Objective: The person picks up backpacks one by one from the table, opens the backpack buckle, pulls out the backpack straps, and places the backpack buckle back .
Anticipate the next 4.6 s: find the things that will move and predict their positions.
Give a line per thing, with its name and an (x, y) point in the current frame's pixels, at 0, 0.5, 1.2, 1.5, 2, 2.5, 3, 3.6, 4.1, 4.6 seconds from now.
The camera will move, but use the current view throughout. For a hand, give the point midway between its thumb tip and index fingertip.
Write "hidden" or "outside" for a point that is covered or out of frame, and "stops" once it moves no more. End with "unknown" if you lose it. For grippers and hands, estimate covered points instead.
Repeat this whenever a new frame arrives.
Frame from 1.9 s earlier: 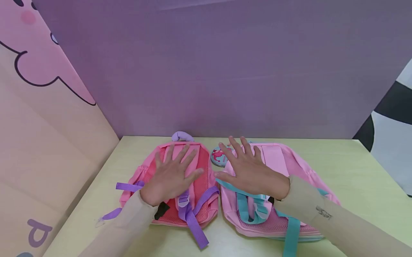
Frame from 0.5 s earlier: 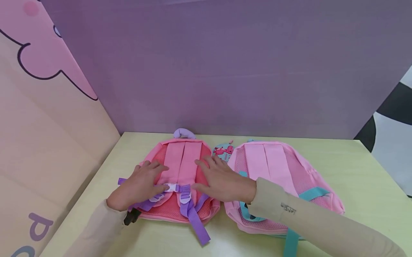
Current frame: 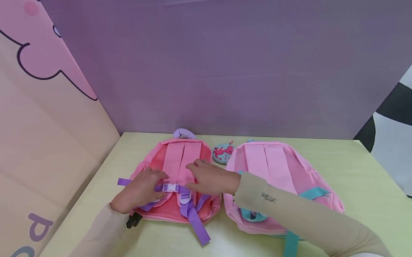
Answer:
purple backpack chest strap with buckle: (171, 188) (171, 188) (171, 184) (171, 179) (170, 175) (170, 173) stops
left hand: (177, 185) (177, 189) (178, 183) (177, 180) (177, 177) (176, 175) stops
right hand: (195, 176) (189, 184) (184, 185) (182, 181) (182, 177) (182, 175) (181, 174) (182, 173) stops

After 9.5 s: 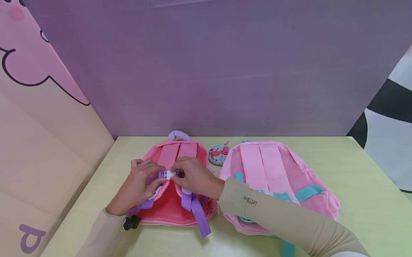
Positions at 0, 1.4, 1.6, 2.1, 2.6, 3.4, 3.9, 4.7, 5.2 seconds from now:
purple backpack chest strap with buckle: (168, 175) (168, 177) (168, 177) (168, 177) (169, 177) (168, 178) (168, 180) (162, 181) (162, 179)
left hand: (177, 176) (176, 177) (177, 178) (176, 178) (177, 178) (176, 179) (173, 181) (169, 181) (170, 179)
right hand: (180, 174) (181, 175) (181, 176) (182, 176) (182, 176) (183, 177) (184, 179) (186, 190) (186, 190)

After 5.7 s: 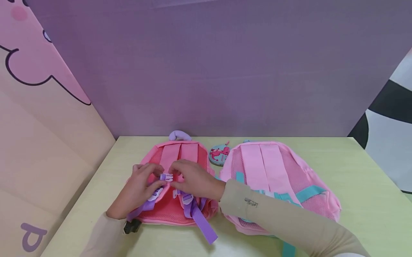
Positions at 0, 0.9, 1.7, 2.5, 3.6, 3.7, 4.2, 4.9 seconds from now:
purple backpack chest strap with buckle: (167, 178) (167, 175) (167, 177) (170, 186) (171, 188) stops
right hand: (180, 179) (179, 175) (179, 175) (183, 184) (185, 188) (185, 188) (181, 187) (184, 188)

